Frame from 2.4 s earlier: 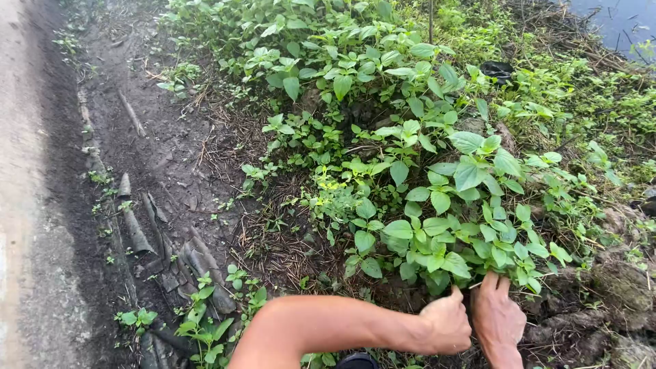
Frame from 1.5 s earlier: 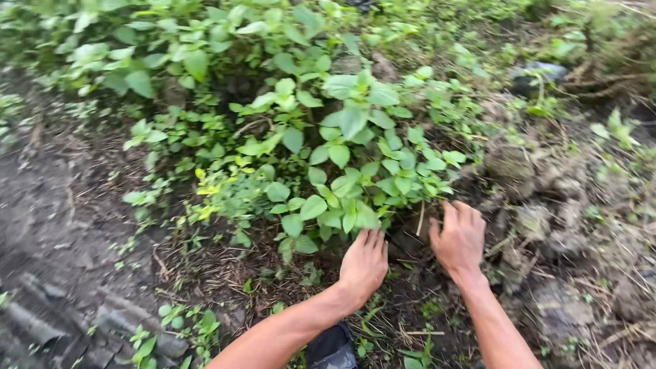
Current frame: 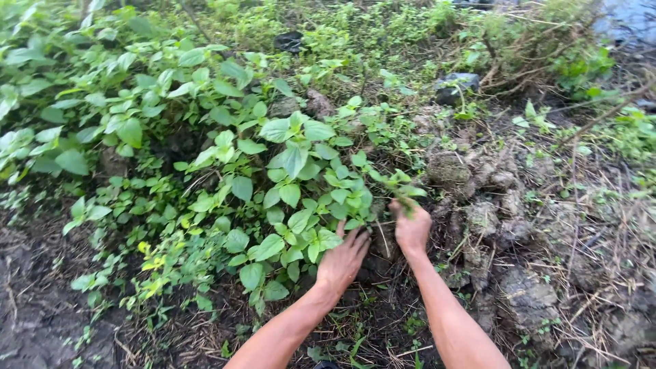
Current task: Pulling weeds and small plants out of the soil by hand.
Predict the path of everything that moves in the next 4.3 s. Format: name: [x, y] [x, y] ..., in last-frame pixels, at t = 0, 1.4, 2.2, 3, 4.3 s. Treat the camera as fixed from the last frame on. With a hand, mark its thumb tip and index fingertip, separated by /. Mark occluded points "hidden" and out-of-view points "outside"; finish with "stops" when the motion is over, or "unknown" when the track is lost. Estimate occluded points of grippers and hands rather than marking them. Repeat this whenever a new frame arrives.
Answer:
bunch of leafy green weeds: [400, 190] [366, 195] [358, 170] [338, 174] [387, 185]
left hand: [347, 254]/[368, 238] [326, 239]/[327, 235] [339, 237]/[334, 232] [338, 243]/[333, 231] [343, 226]/[332, 198]
right hand: [400, 200]/[400, 196] [387, 205]/[378, 200] [368, 182]/[378, 170] [356, 183]/[347, 181] [378, 211]/[378, 210]

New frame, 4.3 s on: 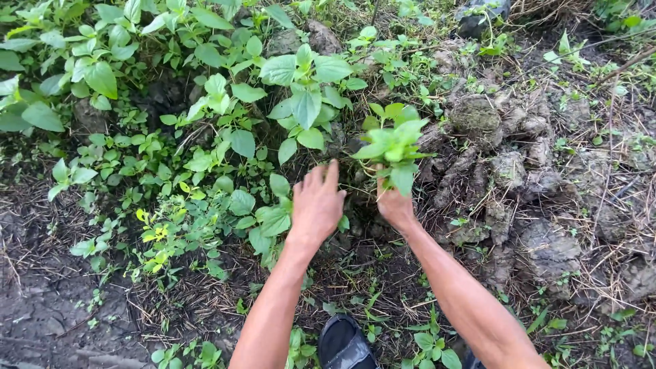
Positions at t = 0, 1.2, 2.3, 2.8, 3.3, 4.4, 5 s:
bunch of leafy green weeds: [393, 147] [418, 115] [186, 350] outside outside stops
weed with large oval leaves: [271, 219] [271, 219] [271, 219] [271, 219] [271, 219] [293, 202] [274, 196]
left hand: [341, 191]/[329, 161] [294, 175]/[281, 157] [376, 217]/[362, 181] [299, 235]/[288, 202] [326, 225]/[316, 183] [259, 220]/[244, 200] [281, 241]/[265, 242]
right hand: [378, 174]/[378, 172] [411, 132]/[412, 118] outside/[238, 360] [382, 182]/[396, 154] [378, 176]/[368, 182] [327, 197]/[313, 191] [306, 192]/[294, 186]

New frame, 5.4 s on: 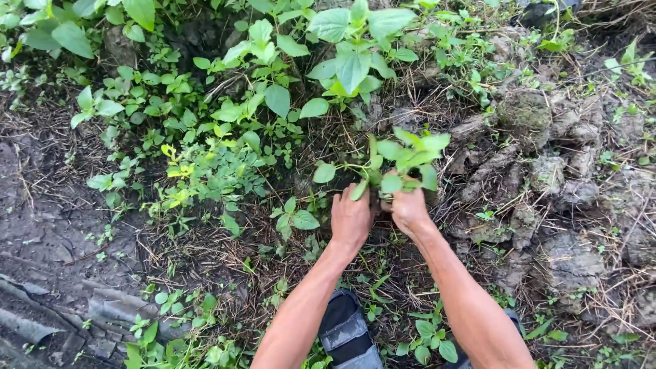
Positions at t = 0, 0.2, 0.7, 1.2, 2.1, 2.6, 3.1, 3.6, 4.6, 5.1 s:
weed with large oval leaves: [410, 159] [486, 149] [414, 176] [218, 138] [243, 180] [248, 180] [78, 239] [83, 253] stops
small broadleaf weed: [294, 216] [294, 216] [294, 216] [283, 203] [379, 137] [273, 261] [295, 228] [221, 294] stops
tall broadleaf weed with root clump: [356, 49] [356, 49] [356, 49] [356, 49] [356, 49] [356, 49] [356, 49] [356, 49] [446, 67] [456, 69]
left hand: [370, 209]/[364, 187] [372, 211]/[365, 188] [322, 176]/[324, 174] [224, 180]/[239, 179] [248, 212]/[245, 202] [243, 202]/[241, 200] [72, 259]/[25, 286] [309, 201]/[288, 170] [263, 102]/[256, 78] [399, 150]/[402, 106]
right hand: [386, 179]/[384, 180] [441, 162]/[432, 174] [394, 191]/[389, 181] [319, 198]/[301, 188] [378, 166]/[369, 167] [303, 253]/[293, 245] [305, 266]/[293, 262] [317, 182]/[319, 179] [403, 89]/[400, 84] [423, 115]/[418, 107]

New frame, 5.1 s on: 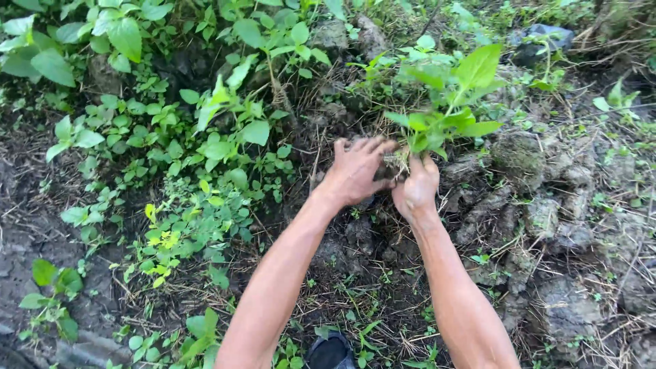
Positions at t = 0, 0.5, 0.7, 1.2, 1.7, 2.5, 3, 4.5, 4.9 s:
tall broadleaf weed with root clump: [446, 111] [407, 121] [433, 128] [426, 113] [500, 71] [427, 152] [199, 344] stops
fine-leaved weed with yellow tips: [184, 231] [184, 231] [184, 231] [184, 231] [184, 231] [184, 231] [154, 226] outside outside
left hand: [390, 184]/[393, 140] [391, 209]/[391, 164] [402, 199]/[397, 169] [380, 190]/[377, 193] [389, 215]/[362, 198] [390, 252]/[361, 214] [237, 194]/[223, 185] [300, 182]/[248, 166] [266, 168]/[266, 161]
right hand: [413, 149]/[408, 141] [407, 161]/[401, 161] [416, 164]/[403, 163] [404, 158]/[405, 163] [476, 124]/[469, 133] [390, 193]/[380, 206] [318, 279]/[314, 266] [336, 247]/[328, 238] [326, 214]/[319, 207]

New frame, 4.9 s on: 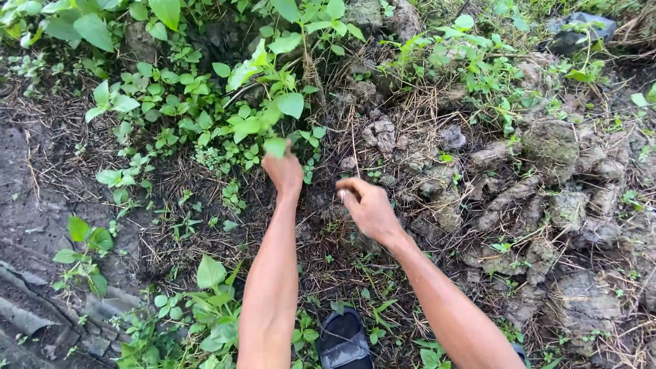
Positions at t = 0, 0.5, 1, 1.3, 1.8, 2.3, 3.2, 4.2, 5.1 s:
thin-stemmed leafy sprig: [261, 131] [209, 160] [290, 134] [308, 163] [183, 244] [190, 251] stops
small green seedling: hidden hidden hidden [294, 131] [294, 131] [268, 145] hidden hidden hidden
tuft of small-leaved weeds: hidden hidden hidden hidden hidden [227, 137] [227, 137] [227, 137] [206, 173]
left hand: [286, 149]/[287, 142] [236, 176]/[244, 177] [301, 181]/[290, 151] [279, 173]/[285, 168] [254, 227]/[205, 201] [286, 151]/[289, 155] [255, 154]/[256, 145] [258, 151]/[222, 149] [216, 176]/[216, 174]
right hand: [343, 196]/[336, 189] [313, 178]/[312, 176] [318, 158]/[318, 155] [312, 187]/[301, 187] [284, 290]/[287, 275] [338, 236]/[333, 218] [347, 231]/[340, 216] [337, 254]/[332, 235] [336, 255]/[329, 237]

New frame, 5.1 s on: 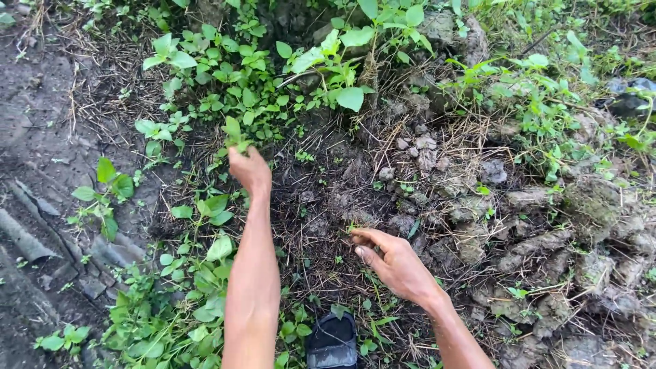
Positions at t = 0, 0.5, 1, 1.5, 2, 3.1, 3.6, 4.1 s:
tuft of small-leaved weeds: [234, 138] [135, 218] [133, 222] [133, 222] [133, 222] hidden hidden hidden
weed with pale pointed leaves: [330, 72] [330, 72] [330, 72] [330, 72] [330, 72] [330, 72] [330, 72] outside
left hand: [246, 144]/[246, 142] [284, 182]/[247, 167] [258, 175]/[266, 179] [398, 198]/[404, 185] [469, 244]/[473, 235] [425, 222]/[421, 214] [306, 132]/[291, 110] [269, 135]/[266, 111]
right hand: [358, 251]/[353, 231] [352, 251]/[347, 232] [368, 244]/[364, 225] [476, 249]/[473, 221] outside/[647, 254] [438, 142]/[444, 131] [338, 104]/[338, 98] [328, 66]/[347, 64]

